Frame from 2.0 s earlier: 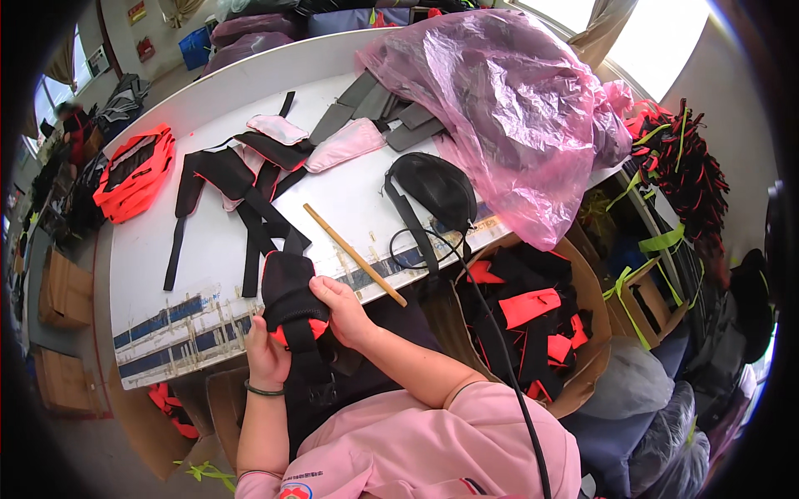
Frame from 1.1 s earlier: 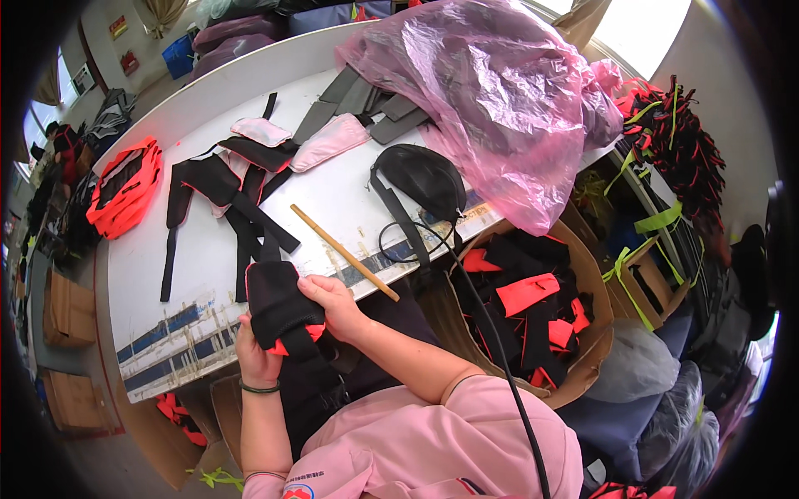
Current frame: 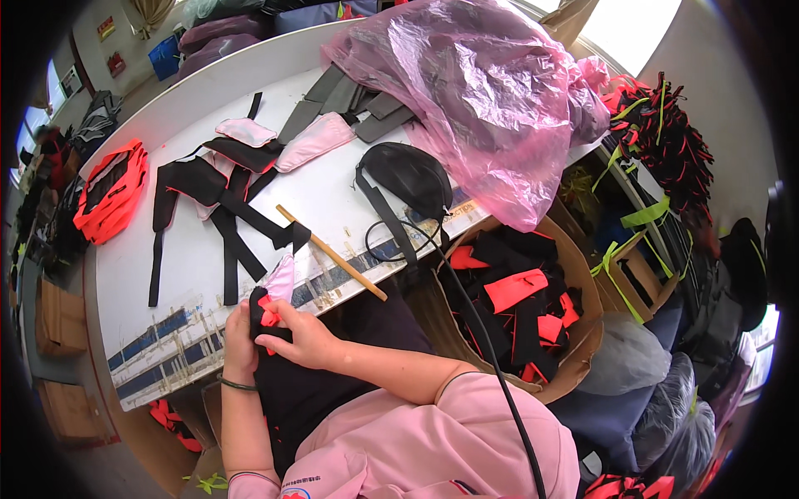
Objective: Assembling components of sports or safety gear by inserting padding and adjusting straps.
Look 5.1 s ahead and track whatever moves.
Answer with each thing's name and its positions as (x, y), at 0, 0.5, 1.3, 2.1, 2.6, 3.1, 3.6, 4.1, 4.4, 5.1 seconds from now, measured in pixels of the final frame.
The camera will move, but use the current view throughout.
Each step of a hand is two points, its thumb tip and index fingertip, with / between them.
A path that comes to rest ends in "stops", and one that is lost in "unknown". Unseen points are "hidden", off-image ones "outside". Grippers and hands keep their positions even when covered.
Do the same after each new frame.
black and neon-red padded strap piece: (271, 307) (249, 303) (186, 399) hidden hidden hidden hidden hidden hidden hidden
black and neon-red padded strap piece: (196, 180) (196, 180) (196, 180) (192, 185) (198, 182) (243, 260) (256, 299) stops
left hand: (240, 301)/(261, 305) (223, 278)/(227, 290) (104, 358)/(109, 371) (183, 400)/(182, 399) (231, 327)/(233, 322) (230, 304)/(228, 289) (199, 267)/(197, 244) (305, 347)/(285, 307) (280, 335)/(282, 311) (240, 333)/(243, 323)
right hand: (262, 343)/(267, 310) (256, 331)/(266, 303) (256, 425)/(269, 415) (268, 237)/(267, 218) (250, 243)/(252, 233) (273, 351)/(269, 335) (295, 290)/(296, 274) (309, 329)/(297, 298) (293, 318)/(284, 297) (277, 322)/(272, 316)

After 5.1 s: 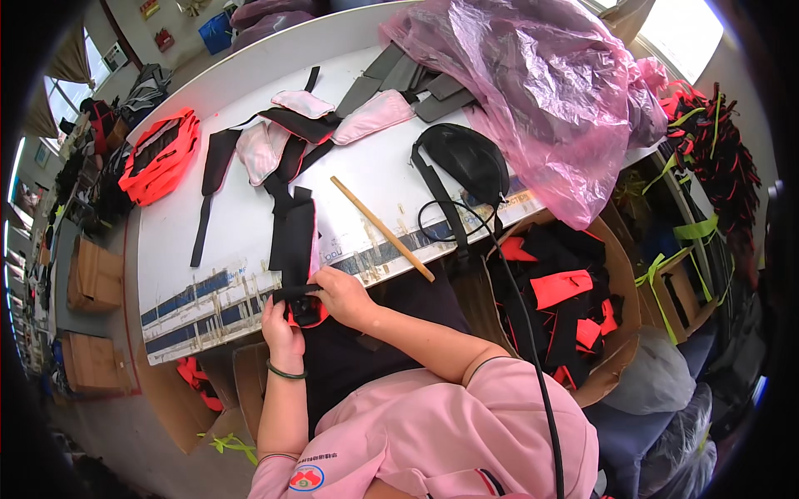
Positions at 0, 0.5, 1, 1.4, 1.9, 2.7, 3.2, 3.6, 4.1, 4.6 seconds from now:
black and neon-red padded strap piece: (297, 264) (274, 281) (288, 278) (285, 274) (274, 297) (274, 300) (266, 282) (275, 275) (283, 282) (243, 326)
left hand: (280, 299)/(284, 290) (297, 287)/(317, 280) (295, 281)/(300, 266) (275, 301)/(290, 288) (296, 300)/(316, 283) (270, 276)/(281, 268) (287, 279)/(278, 267) (312, 269)/(297, 266) (306, 258)/(302, 266) (203, 258)/(203, 273)
right hand: (320, 291)/(315, 285) (332, 263)/(326, 264) (322, 266)/(312, 272) (320, 287)/(319, 284) (338, 266)/(332, 267) (341, 240)/(333, 245) (311, 305)/(311, 289) (320, 309)/(320, 285) (317, 308)/(319, 289) (288, 345)/(300, 348)

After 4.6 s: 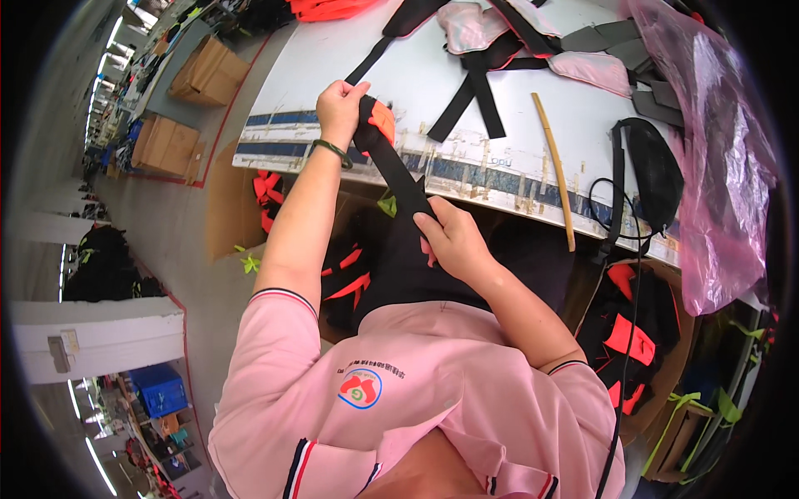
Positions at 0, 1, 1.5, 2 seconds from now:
pink-lined padded piece with black straps: (468, 26) (467, 27) (454, 112) (438, 40)
left hand: (367, 83)/(357, 97) (307, 222)/(304, 227) (432, 117)/(424, 121) (432, 88)/(420, 89)
right hand: (419, 215)/(426, 226) (484, 125)/(505, 113) (435, 241)/(447, 239) (516, 183)/(514, 179)

